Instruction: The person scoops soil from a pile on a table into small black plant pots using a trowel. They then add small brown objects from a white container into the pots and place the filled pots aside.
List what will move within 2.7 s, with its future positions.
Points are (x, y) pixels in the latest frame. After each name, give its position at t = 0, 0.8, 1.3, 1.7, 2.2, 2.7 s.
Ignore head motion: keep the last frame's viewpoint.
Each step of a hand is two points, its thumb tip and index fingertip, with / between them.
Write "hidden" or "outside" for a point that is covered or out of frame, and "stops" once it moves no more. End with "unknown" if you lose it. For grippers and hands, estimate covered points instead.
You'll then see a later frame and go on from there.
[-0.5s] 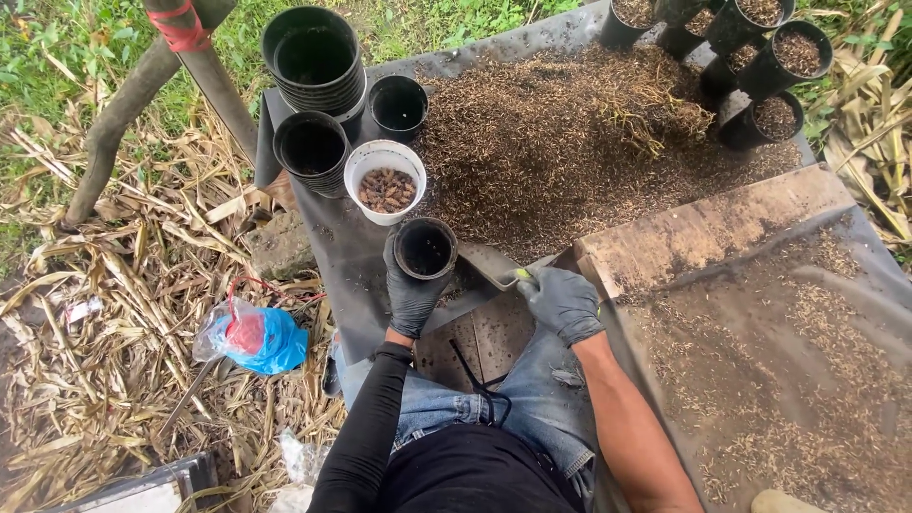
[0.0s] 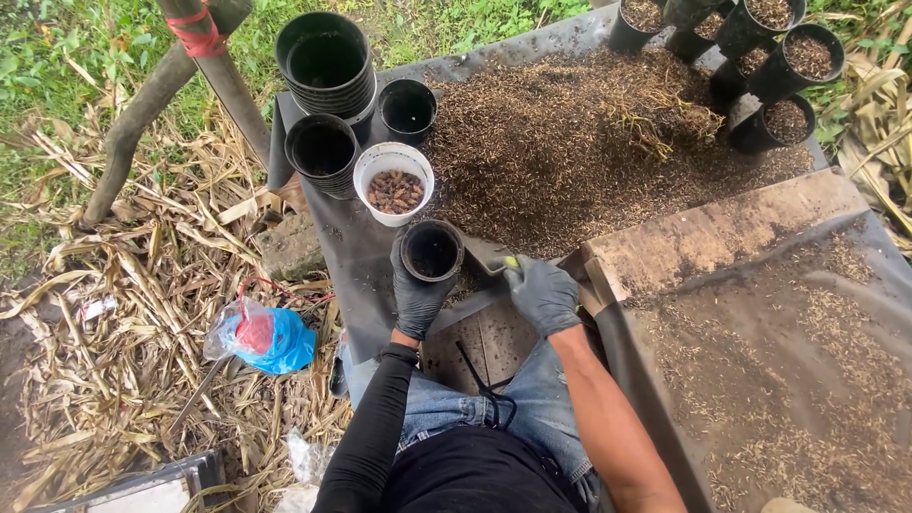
small black plastic pot: (432, 251) (458, 233) stops
metal trowel with green handle: (500, 259) (543, 206) (521, 235) (516, 237) (516, 225) (497, 226)
left hand: (457, 267)/(402, 231) (479, 249)/(438, 215) (475, 252)/(450, 214) (467, 264)/(456, 222) (472, 252)/(447, 220) (471, 249)/(445, 220)
right hand: (496, 271)/(504, 260) (565, 235)/(575, 211) (553, 251)/(562, 238) (545, 240)/(559, 246) (539, 219)/(550, 226) (507, 222)/(520, 229)

